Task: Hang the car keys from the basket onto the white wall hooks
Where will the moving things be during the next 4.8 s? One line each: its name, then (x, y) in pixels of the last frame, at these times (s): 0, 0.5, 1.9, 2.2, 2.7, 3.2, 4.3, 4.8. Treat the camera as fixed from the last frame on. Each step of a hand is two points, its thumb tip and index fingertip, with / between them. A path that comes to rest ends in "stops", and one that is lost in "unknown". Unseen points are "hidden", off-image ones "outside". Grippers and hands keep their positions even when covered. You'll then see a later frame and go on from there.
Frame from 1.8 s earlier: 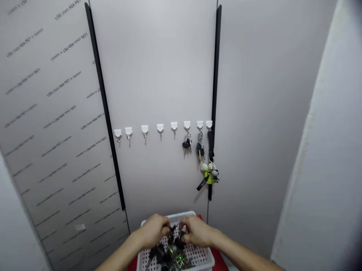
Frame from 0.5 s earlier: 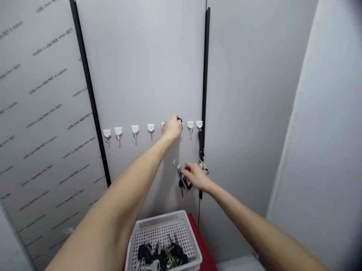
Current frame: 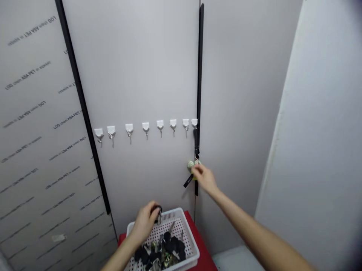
black strap keychain with green charm: (195, 162) (192, 152) (162, 235) (162, 235) (165, 234) (178, 192) (192, 169) (192, 169)
left hand: (160, 207)/(162, 211) (148, 239)/(152, 240) (159, 159)/(167, 181) (159, 201)/(159, 209) (160, 239)/(164, 224) (182, 205)/(183, 202) unknown
right hand: (192, 172)/(191, 173) (198, 134)/(197, 138) (181, 157)/(177, 176) (163, 207)/(169, 213) (171, 232)/(161, 222) (176, 173)/(175, 178) (190, 154)/(188, 148) (168, 229)/(164, 223)

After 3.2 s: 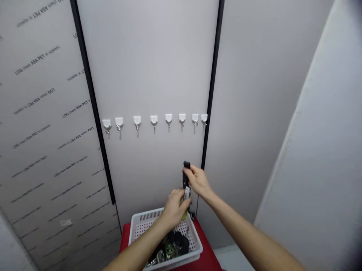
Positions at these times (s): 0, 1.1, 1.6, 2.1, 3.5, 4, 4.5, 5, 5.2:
black strap keychain with green charm: (187, 188) (200, 166) stops
car key with silver clasp: hidden hidden hidden hidden (175, 208) (167, 202) (197, 148) (193, 145) (193, 146)
right hand: (185, 169)/(183, 174) (199, 150)/(197, 144) (173, 223)/(168, 217) (172, 234)/(170, 234) (174, 196)/(175, 203) (174, 196)/(170, 195) (197, 133)/(197, 136) (195, 144)/(194, 141) (179, 196)/(174, 191)

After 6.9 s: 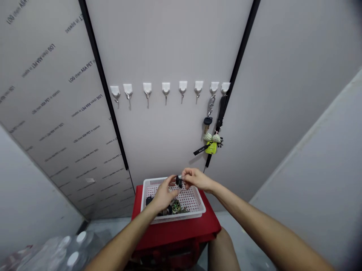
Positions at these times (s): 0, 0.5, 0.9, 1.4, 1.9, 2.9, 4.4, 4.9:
bunch of round-headed black keys: (179, 181) (182, 159) (195, 105) (196, 110) stops
black and silver keys on rings: hidden hidden hidden hidden (167, 199) (170, 152) (179, 109) (179, 109)
keys with brass wheel charm: (175, 206) (175, 206) (175, 206) (175, 206) (175, 206) (175, 206) (162, 201) (167, 178)
left hand: (179, 192)/(177, 177) (181, 167)/(182, 156) (195, 116)/(193, 102) (172, 161)/(173, 153) (164, 202)/(165, 192) (176, 151)/(177, 149) (158, 201)/(162, 194) (166, 192)/(169, 192)
right hand: (182, 178)/(184, 178) (185, 151)/(186, 152) (204, 94)/(206, 94) (195, 137)/(191, 130) (174, 200)/(166, 192) (173, 143)/(175, 145) (164, 199)/(164, 199) (168, 170)/(170, 170)

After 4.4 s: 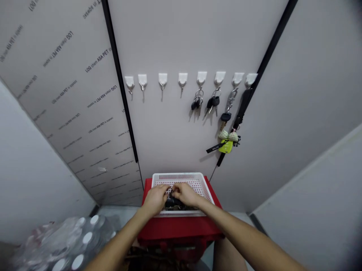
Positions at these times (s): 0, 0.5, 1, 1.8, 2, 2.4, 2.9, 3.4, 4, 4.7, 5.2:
keys with brass wheel charm: (171, 196) (178, 174) (172, 173) (177, 110) (177, 101) (178, 111) stops
small bunch of black keys: hidden hidden (182, 204) (182, 204) (182, 204) (182, 204) (172, 201) (173, 183) (170, 177) (167, 168) (160, 99)
left hand: (168, 195)/(171, 188) (177, 187)/(180, 187) (177, 161)/(179, 164) (178, 115)/(181, 105) (178, 106)/(179, 95) (172, 144)/(174, 136) (168, 203)/(170, 198) (175, 187)/(177, 178) (169, 173)/(168, 176) (169, 158)/(168, 157) (156, 104)/(157, 95)
right hand: (174, 194)/(174, 193) (181, 165)/(182, 166) (182, 168)/(180, 166) (183, 96)/(185, 98) (185, 84)/(186, 86) (188, 116)/(186, 107) (175, 208)/(173, 201) (177, 181)/(176, 180) (172, 170)/(172, 169) (169, 162)/(170, 165) (163, 90)/(161, 94)

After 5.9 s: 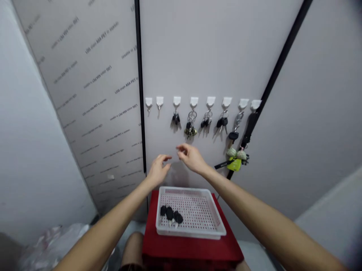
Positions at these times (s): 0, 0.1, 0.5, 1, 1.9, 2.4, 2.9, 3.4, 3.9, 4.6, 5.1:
black-headed key set: (178, 218) (178, 218) (175, 214) (171, 182) (157, 112) (159, 118) stops
pair of black-headed keys: (167, 212) (167, 212) (167, 212) (167, 212) (167, 212) (167, 212) (167, 214) (170, 186) (146, 121) stops
left hand: (169, 164)/(172, 159) (166, 182)/(169, 177) (166, 200)/(170, 195) (178, 185)/(179, 181) (154, 115)/(159, 121) (165, 183)/(168, 182) (164, 194)/(167, 194) (170, 194)/(172, 179) (148, 122)/(150, 121) (152, 140)/(151, 140) (194, 131)/(178, 100)
right hand: (180, 154)/(175, 149) (179, 187)/(175, 184) (175, 223)/(174, 220) (172, 179)/(173, 179) (160, 107)/(157, 106) (168, 176)/(164, 177) (167, 215)/(167, 211) (166, 179)/(166, 182) (151, 115)/(151, 114) (154, 134)/(151, 125) (195, 130)/(213, 100)

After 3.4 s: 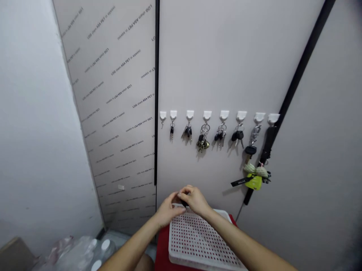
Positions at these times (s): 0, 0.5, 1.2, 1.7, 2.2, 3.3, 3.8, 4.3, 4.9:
small bunch of black keys: (188, 132) (188, 132) (188, 132) (188, 132) (188, 132) (177, 164) (179, 240) stops
black-headed key set: (172, 130) (172, 130) (172, 130) (172, 130) (172, 130) (172, 130) (172, 130) (175, 126) (194, 199)
pair of black-headed keys: (183, 202) (161, 134) (163, 133) (163, 133) (163, 131) (159, 123) (162, 108) (154, 116) (189, 199)
left hand: (185, 211)/(185, 194) (164, 135)/(165, 135) (165, 152)/(165, 152) (212, 146)/(195, 116) (170, 138)/(162, 128) (163, 127)/(161, 124) (161, 115)/(160, 116) (157, 124)/(155, 127) (189, 209)/(193, 208)
right hand: (180, 194)/(179, 197) (166, 128)/(166, 127) (169, 146)/(166, 138) (213, 146)/(230, 117) (189, 140)/(192, 132) (189, 160)/(188, 167) (181, 148)/(180, 144) (173, 127)/(171, 131) (196, 203)/(191, 206)

